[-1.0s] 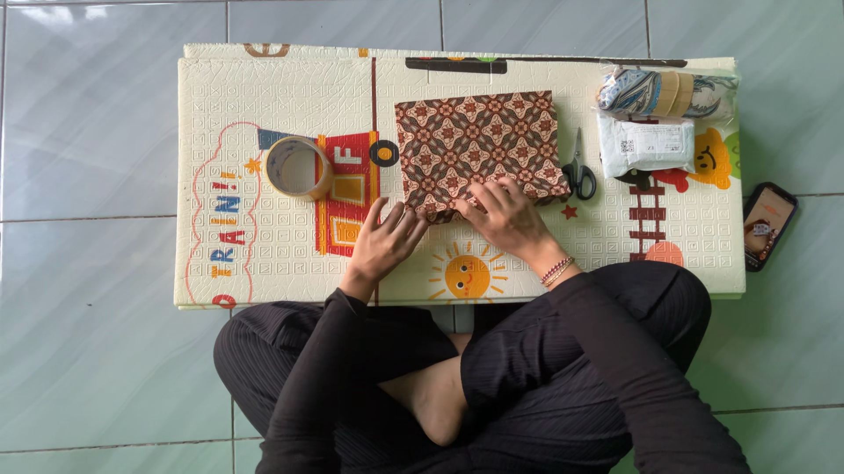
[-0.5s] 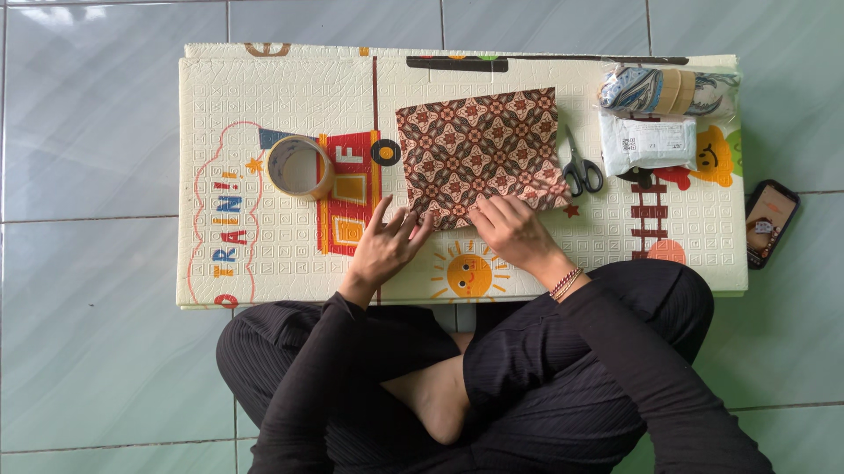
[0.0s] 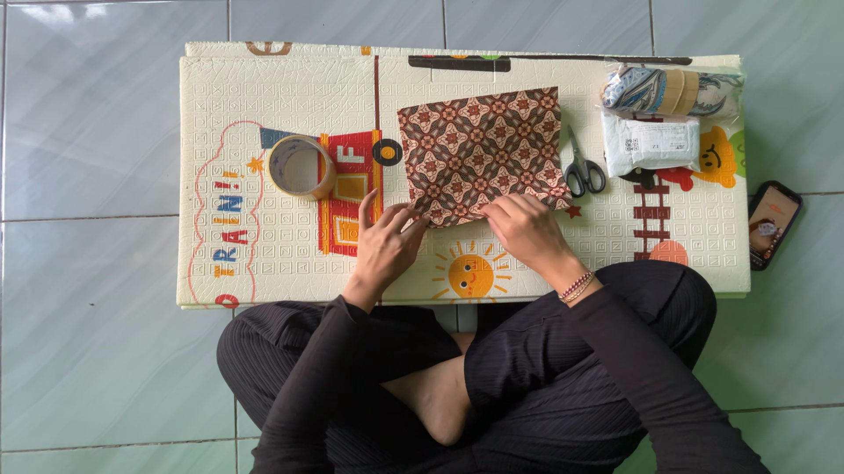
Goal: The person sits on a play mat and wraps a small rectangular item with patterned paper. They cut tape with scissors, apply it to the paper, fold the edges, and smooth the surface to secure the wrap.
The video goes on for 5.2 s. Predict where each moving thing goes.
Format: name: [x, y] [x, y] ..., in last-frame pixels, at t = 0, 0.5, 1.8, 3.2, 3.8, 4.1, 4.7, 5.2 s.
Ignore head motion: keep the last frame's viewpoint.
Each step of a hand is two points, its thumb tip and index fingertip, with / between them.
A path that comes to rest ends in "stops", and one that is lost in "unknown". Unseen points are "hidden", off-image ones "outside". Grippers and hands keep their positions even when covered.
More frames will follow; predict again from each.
left hand: [421, 226]/[426, 219] [425, 223]/[433, 214] [412, 209]/[409, 201] [420, 215]/[413, 212] [415, 213]/[414, 200] [420, 216]/[413, 205] [424, 219]/[431, 196] [473, 263]/[429, 206]
right hand: [488, 216]/[485, 210] [503, 215]/[500, 206] [521, 200]/[530, 195] [435, 212]/[445, 206] [437, 213]/[446, 205] [437, 213]/[447, 206] [440, 213]/[444, 207] [492, 211]/[500, 205]

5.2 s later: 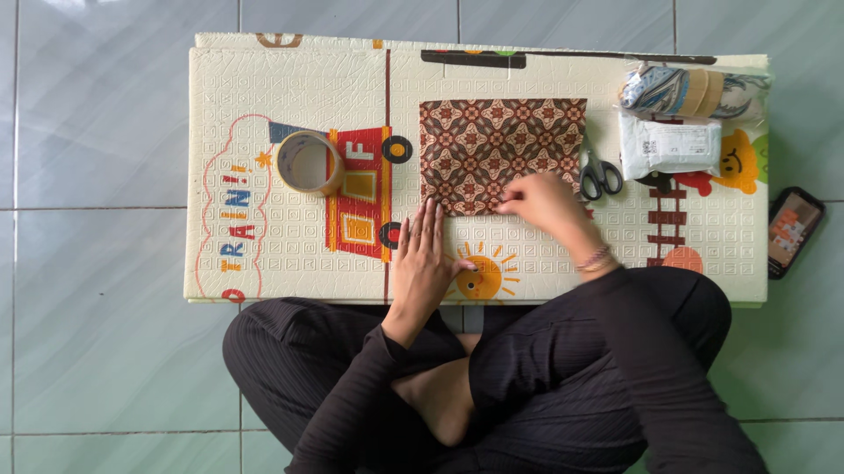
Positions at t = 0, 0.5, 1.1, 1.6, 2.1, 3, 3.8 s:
brown batik patterned wrapping paper: [501, 157] [503, 161] [503, 163] [506, 161] [504, 163] [481, 152] [482, 150]
left hand: [477, 264]/[434, 204] [482, 276]/[445, 207] [485, 276]/[444, 207] [488, 277]/[469, 211] [490, 270]/[463, 210] [488, 262]/[455, 210] [422, 229]/[443, 205]
right hand: [498, 210]/[507, 204] [533, 216]/[538, 209] [541, 212]/[545, 208] [503, 230]/[485, 208] [490, 254]/[485, 212] [509, 227]/[524, 195] [523, 217]/[550, 190]

